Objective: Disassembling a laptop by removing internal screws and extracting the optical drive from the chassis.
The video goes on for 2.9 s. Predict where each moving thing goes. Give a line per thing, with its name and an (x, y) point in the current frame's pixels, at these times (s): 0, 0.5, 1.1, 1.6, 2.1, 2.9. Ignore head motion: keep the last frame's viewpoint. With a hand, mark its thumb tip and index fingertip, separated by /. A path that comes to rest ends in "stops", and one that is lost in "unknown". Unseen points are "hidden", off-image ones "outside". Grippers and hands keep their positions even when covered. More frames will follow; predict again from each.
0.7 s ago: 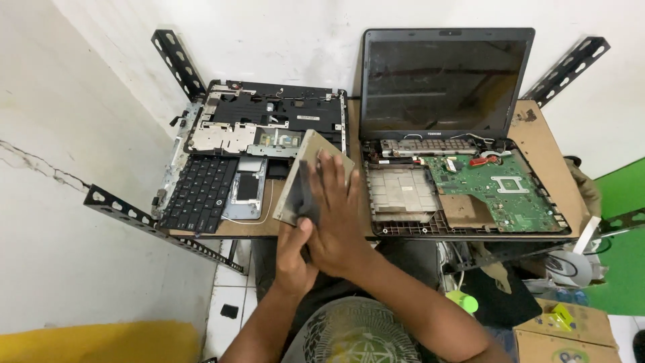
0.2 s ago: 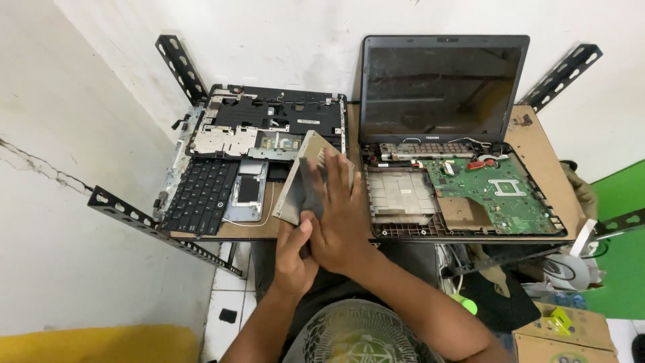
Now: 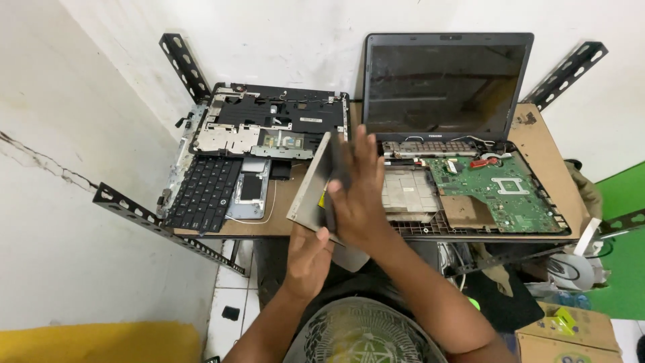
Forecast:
silver optical drive with yellow label: (322, 192) (326, 196) (328, 186) (336, 204) (330, 204) (322, 205)
dark gray cloth pad: (336, 182) (342, 176) (314, 198) (352, 146) (381, 155) (395, 189)
left hand: (324, 230)/(319, 186) (334, 233)/(322, 184) (320, 223)/(319, 183) (331, 219)/(335, 194) (313, 208)/(316, 196) (313, 207)/(304, 186)
right hand: (332, 187)/(338, 137) (334, 186)/(344, 138) (317, 212)/(317, 160) (350, 154)/(349, 129) (388, 158)/(397, 121) (402, 165)/(399, 177)

